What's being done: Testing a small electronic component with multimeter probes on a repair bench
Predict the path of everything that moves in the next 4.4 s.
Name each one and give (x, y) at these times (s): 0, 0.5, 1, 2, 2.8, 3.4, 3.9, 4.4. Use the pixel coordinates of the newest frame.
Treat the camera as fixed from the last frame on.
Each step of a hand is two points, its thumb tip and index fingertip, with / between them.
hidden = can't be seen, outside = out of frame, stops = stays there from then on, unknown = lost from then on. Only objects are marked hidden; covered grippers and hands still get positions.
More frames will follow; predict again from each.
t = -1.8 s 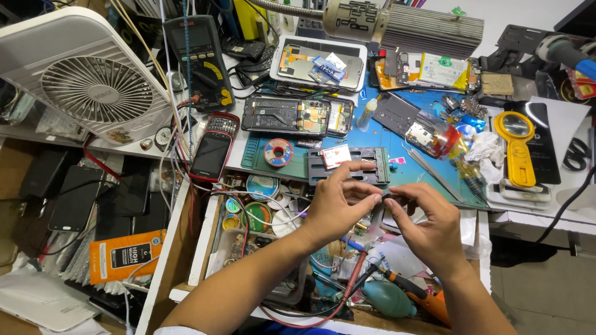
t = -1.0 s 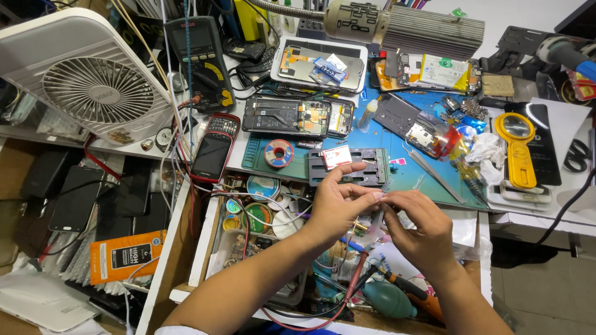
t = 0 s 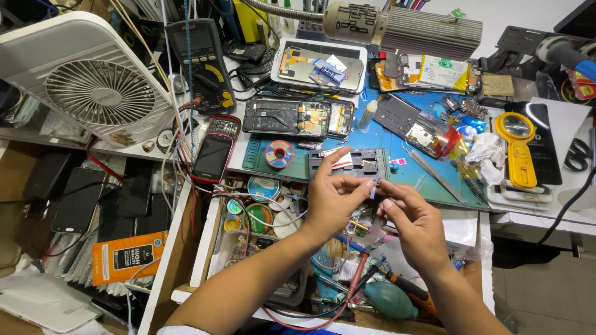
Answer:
small red and white packet: (339, 159) (339, 159) (339, 159) (339, 159) (339, 159) (339, 159) (360, 166) (375, 197)
tiny component strip: (373, 190) hidden hidden (369, 180) (384, 197) (400, 191) (402, 192) (396, 195)
left hand: (370, 183)/(347, 149) (369, 185)/(388, 163) (365, 180)/(357, 136) (362, 178)/(347, 134) (376, 191)/(357, 151) (348, 172)/(348, 130) (361, 178)/(351, 133) (386, 208)/(387, 186)
right hand: (388, 203)/(381, 184) (379, 205)/(369, 179) (380, 204)/(369, 177) (378, 209)/(374, 180) (378, 206)/(404, 168) (410, 185)/(410, 180) (414, 185)/(414, 180) (407, 191)/(407, 185)

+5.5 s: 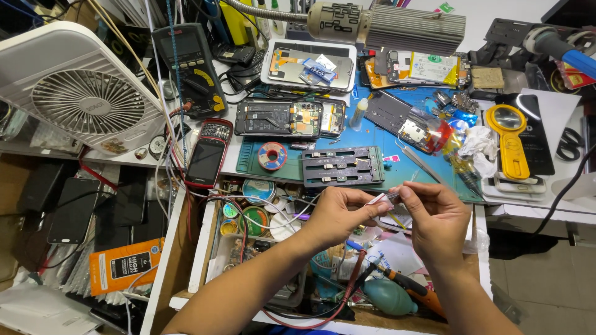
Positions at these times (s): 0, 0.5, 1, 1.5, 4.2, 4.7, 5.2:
small red and white packet: (378, 199) (375, 198) (374, 197) (367, 200) (367, 181) (366, 181) (370, 191)
left hand: (387, 208)/(385, 202) (385, 204)/(385, 200) (384, 202)/(385, 199) (380, 204)/(382, 198) (363, 178)/(368, 162) (364, 184)/(369, 171) (369, 189)/(375, 176)
right hand: (402, 189)/(407, 182) (387, 194)/(383, 186) (390, 195)/(392, 184) (386, 199)/(382, 197) unknown

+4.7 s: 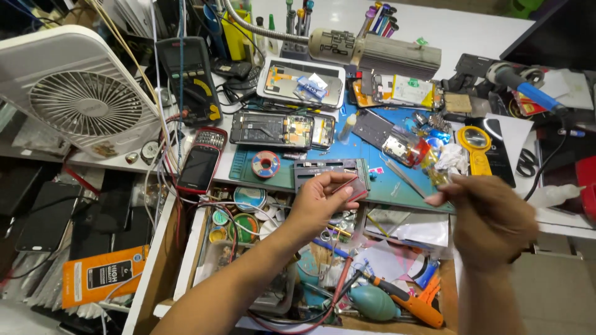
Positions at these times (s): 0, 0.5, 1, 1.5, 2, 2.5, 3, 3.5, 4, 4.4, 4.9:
small red and white packet: (355, 189) (358, 199) (362, 202) (362, 202) (427, 169) (428, 181) (433, 185) stops
left hand: (352, 193)/(356, 181) (356, 197)/(362, 186) (366, 203)/(369, 193) (365, 201)/(366, 190) (338, 180)/(339, 170) (341, 199)/(341, 180) (347, 198)/(347, 185) (350, 197)/(350, 185) (349, 198)/(348, 181) (339, 180)/(339, 172) (346, 177)/(343, 177)
right hand: (455, 188)/(456, 186) (379, 209)/(412, 159) (375, 199)/(403, 185) (373, 197)/(372, 197) (440, 167)/(445, 161) (431, 172)/(433, 164) (367, 195)/(367, 187) (355, 199)/(357, 189) (356, 200)/(355, 185) (384, 185)/(389, 171) (360, 202)/(362, 188)

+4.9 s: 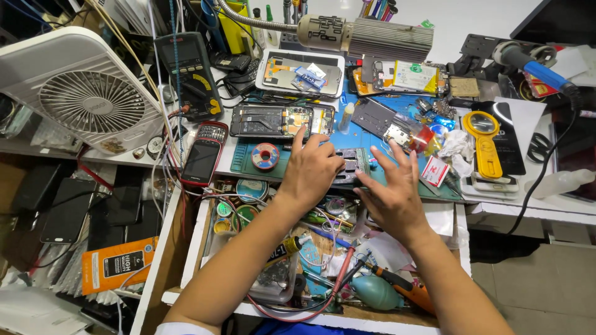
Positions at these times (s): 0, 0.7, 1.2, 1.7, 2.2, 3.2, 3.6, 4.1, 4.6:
small red and white packet: (434, 171) (434, 171) (434, 171) (434, 171) (434, 171) (434, 171) (434, 171) (358, 180) (345, 163)
left hand: (343, 164)/(340, 163) (340, 163)/(338, 162) (340, 163)/(339, 162) (339, 162)/(338, 162) (340, 162)/(339, 162) (340, 164)/(339, 162) (340, 165)/(340, 162) (361, 182)/(364, 179) (353, 167)/(354, 166)
right hand: (357, 188)/(358, 174) (348, 187)/(348, 174) (351, 183)/(347, 183) (401, 163)/(406, 164) (393, 168)/(396, 169) (434, 169)/(442, 162) (438, 166)/(448, 166) (380, 177)/(381, 176) (384, 168)/(385, 171)

